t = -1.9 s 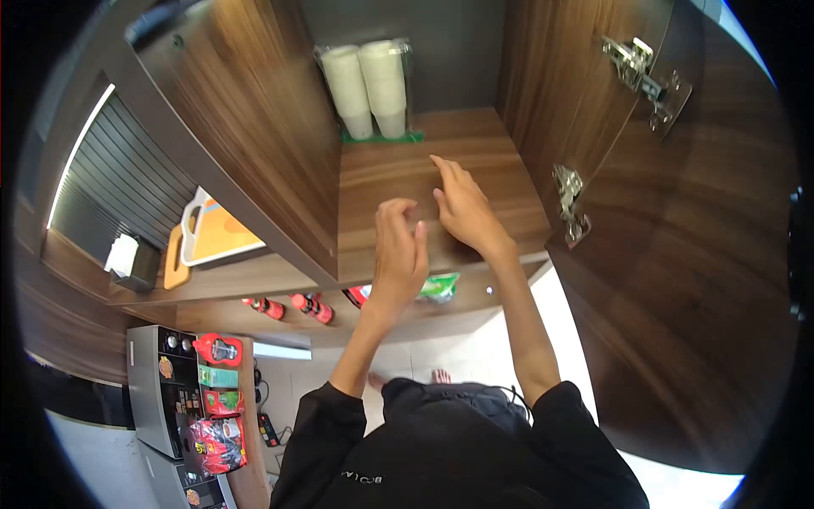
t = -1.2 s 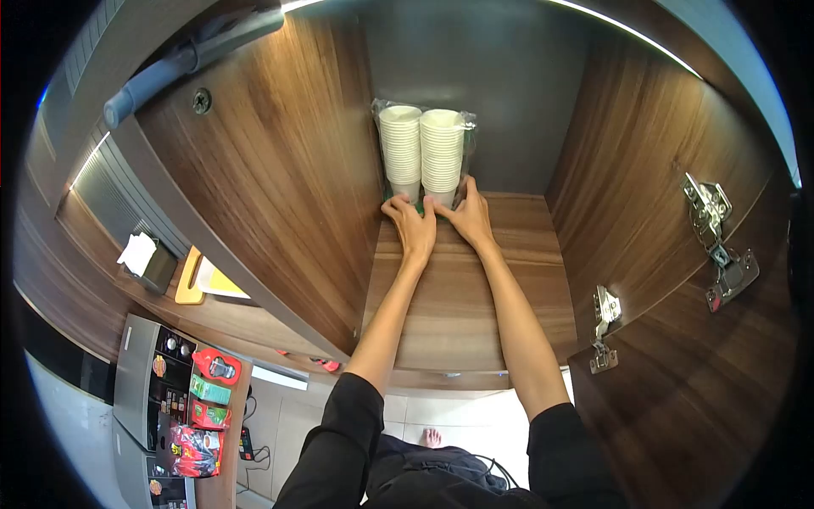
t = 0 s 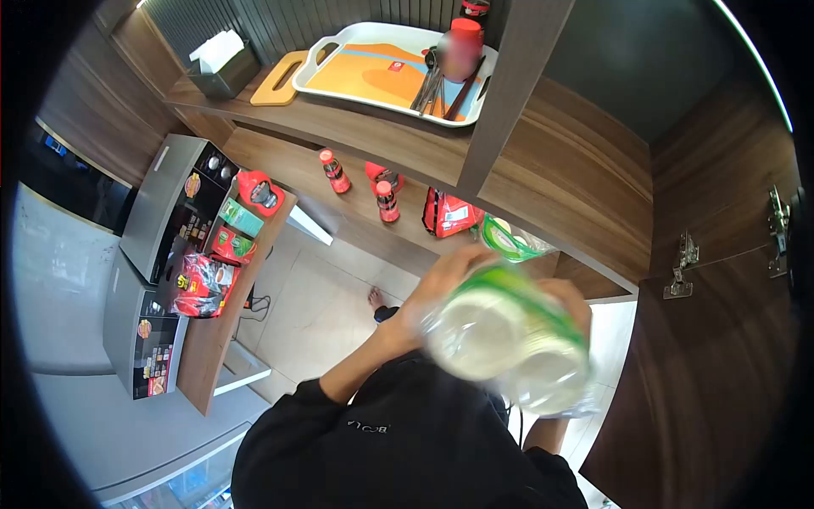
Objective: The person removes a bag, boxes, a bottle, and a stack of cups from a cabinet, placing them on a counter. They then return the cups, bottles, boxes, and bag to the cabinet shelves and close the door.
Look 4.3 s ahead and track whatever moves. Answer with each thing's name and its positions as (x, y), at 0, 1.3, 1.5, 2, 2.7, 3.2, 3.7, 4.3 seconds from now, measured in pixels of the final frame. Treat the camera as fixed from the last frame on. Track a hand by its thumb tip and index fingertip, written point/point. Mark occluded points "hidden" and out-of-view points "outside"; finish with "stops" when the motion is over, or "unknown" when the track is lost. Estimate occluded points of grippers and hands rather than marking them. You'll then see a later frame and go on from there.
twin pack of white paper cups: (506, 344) (505, 251) stops
wooden cabinet door: (706, 382) (706, 382) (706, 382) (706, 382) (714, 383) (654, 300) (670, 224) (647, 163)
left hand: (490, 314)/(491, 253) (429, 303)/(423, 293) (389, 326)/(382, 322) (402, 334)/(403, 330) (355, 343)/(357, 336) (371, 355)/(374, 352) (336, 373)/(333, 366) (371, 355)/(371, 354)
right hand: (530, 329)/(537, 291) (499, 308)/(511, 300) (481, 367)/(481, 361) (519, 388)/(523, 381) (555, 480)/(565, 472) (480, 414)/(518, 424) (452, 345)/(481, 336) (444, 388)/(449, 378)

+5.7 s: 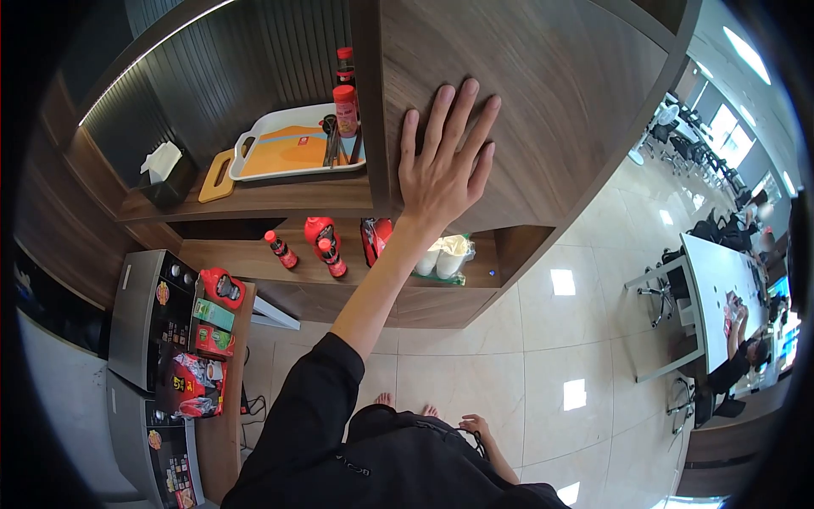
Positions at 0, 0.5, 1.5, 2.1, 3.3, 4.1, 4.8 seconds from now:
wooden cabinet door: (515, 108) (514, 109) (519, 106) (497, 104) stops
left hand: (488, 146)/(494, 103) (476, 122)/(486, 87) (461, 109)/(474, 74) (412, 358)/(409, 345) (376, 402)/(368, 400) (407, 313)/(394, 289) (460, 148)/(449, 106)
right hand: (465, 420)/(462, 416) (463, 410)/(462, 406) (461, 403)/(458, 399) (456, 418)/(456, 414) stops

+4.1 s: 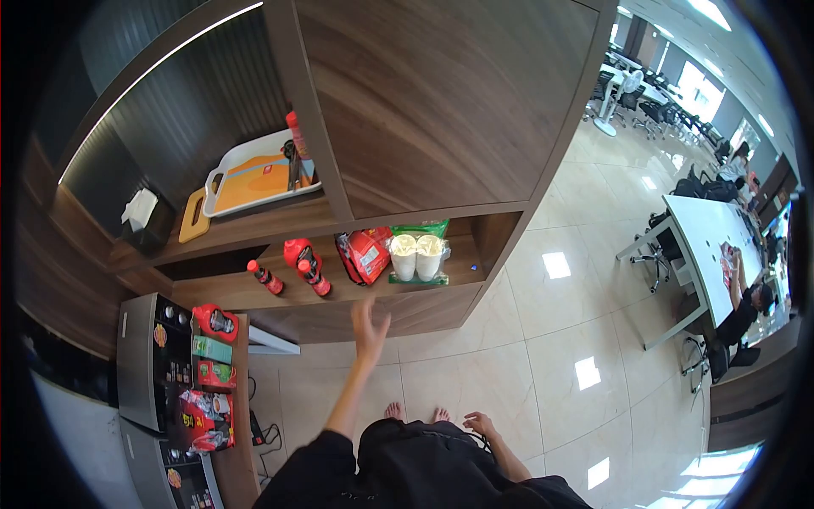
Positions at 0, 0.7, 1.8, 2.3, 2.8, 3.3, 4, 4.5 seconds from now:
twin pack of white paper cups: (417, 257) (417, 257) (417, 257) (417, 257) (417, 257) (415, 262) (461, 221) (409, 120)
wooden cabinet door: (439, 102) (447, 98) (636, 200) stops
left hand: (389, 319)/(373, 298) (401, 151)/(382, 113) (505, 392)/(501, 391) (434, 385)/(432, 382) (388, 335)/(378, 327) (406, 274)/(393, 257) (424, 242)/(395, 203) (423, 200)/(397, 161)
right hand: (466, 421)/(465, 417) (469, 417)/(467, 413) (466, 425)/(464, 420) (467, 428)/(465, 424) (452, 324)/(459, 308) (421, 273)/(432, 252) (469, 223)/(489, 200) (412, 169)/(425, 142)

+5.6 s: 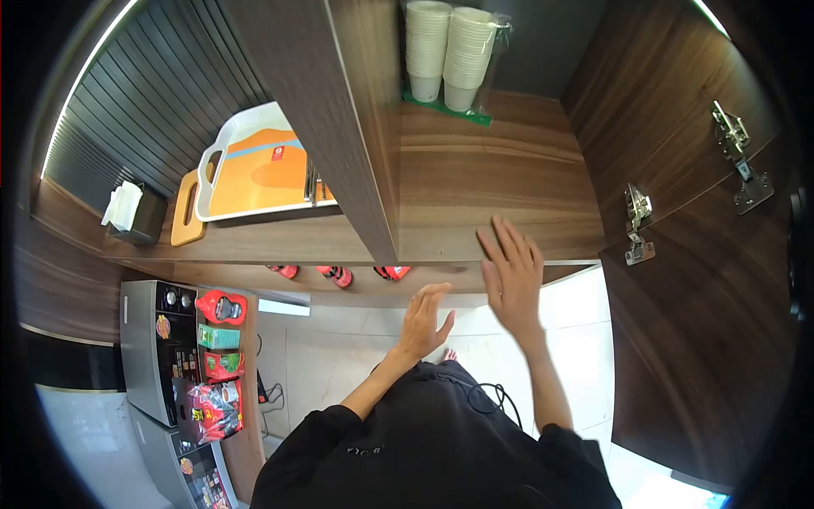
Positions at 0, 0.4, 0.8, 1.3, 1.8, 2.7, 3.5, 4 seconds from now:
clear cup bag with green label: hidden hidden hidden (469, 293) (581, 281) (470, 64) (462, 61) (488, 56)
left hand: (452, 315)/(448, 288) (422, 287)/(408, 273) (448, 263)/(439, 250) (449, 317)/(444, 296) (498, 360)/(500, 290) unknown
right hand: (485, 264)/(485, 232) (464, 314)/(486, 287) (471, 261)/(477, 252) (495, 308)/(494, 293) (602, 294)/(603, 297) (457, 106)/(490, 87) (461, 132)/(497, 95) (514, 244)/(517, 222)

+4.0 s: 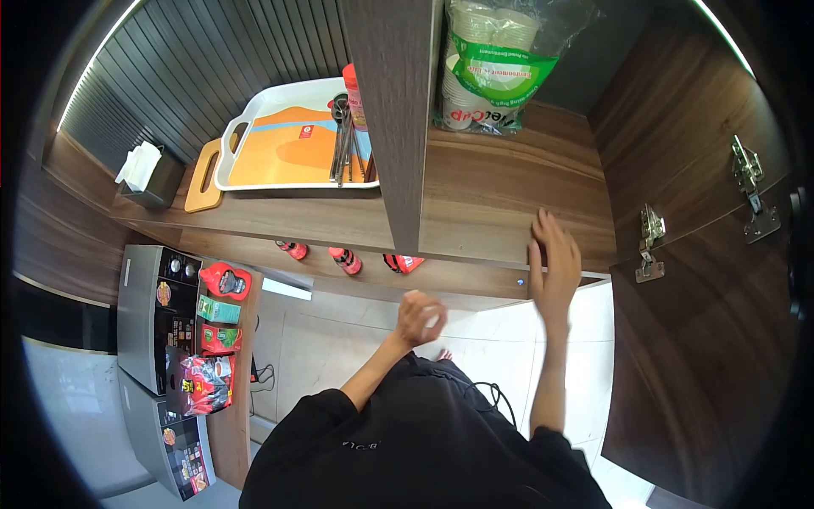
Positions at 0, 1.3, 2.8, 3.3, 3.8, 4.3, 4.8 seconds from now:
red and black coffee bag: (404, 263) (434, 307) (472, 151) (478, 144) (478, 141) (476, 129) (476, 129)
dark sauce bottle with red cap: (346, 260) (346, 260) (346, 260) (346, 260) (346, 260) (346, 260) (385, 293)
left hand: (441, 305)/(437, 301) (404, 316)/(409, 308) (489, 267)/(501, 259) (488, 277)/(491, 264) (446, 297)/(446, 296) (357, 279)/(330, 271) (397, 305)/(389, 288)
right hand: (533, 248)/(537, 227) (484, 302)/(482, 299) (467, 99)/(469, 84) (505, 200)/(529, 162) (478, 243)/(501, 197) (481, 289)/(491, 285) (416, 324)/(418, 297)

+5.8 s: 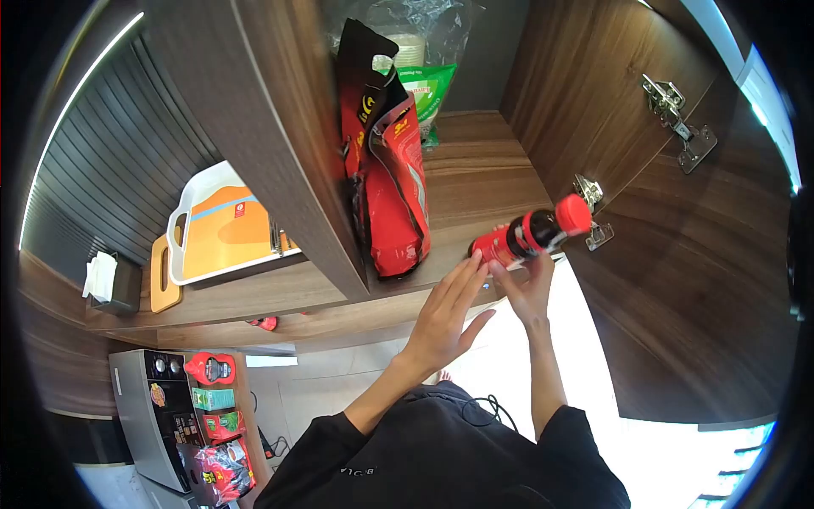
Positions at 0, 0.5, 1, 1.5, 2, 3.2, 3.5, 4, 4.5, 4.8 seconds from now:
dark sauce bottle with red cap: (528, 234) (493, 119) (493, 82) (500, 84) stops
large red squeeze bottle: hidden hidden hidden hidden (280, 320) (373, 332) (464, 360) (552, 328) (516, 219) (500, 170)
left hand: (492, 313)/(486, 267) (491, 270)/(488, 239) (485, 259)/(479, 235) (482, 260)/(478, 239) (451, 316)/(451, 291) (386, 343)/(373, 317) (468, 379)/(465, 344) (509, 350)/(506, 319) (495, 318)/(498, 274) (491, 303)/(494, 259)
right hand: (490, 264)/(508, 234) (476, 152)/(500, 136) (496, 122)/(506, 117) (474, 130)/(479, 110) (467, 182)/(464, 156) (395, 347)/(395, 315) (458, 378)/(458, 348) (524, 357)/(544, 303) (492, 243)/(523, 209) (475, 183)/(503, 158)

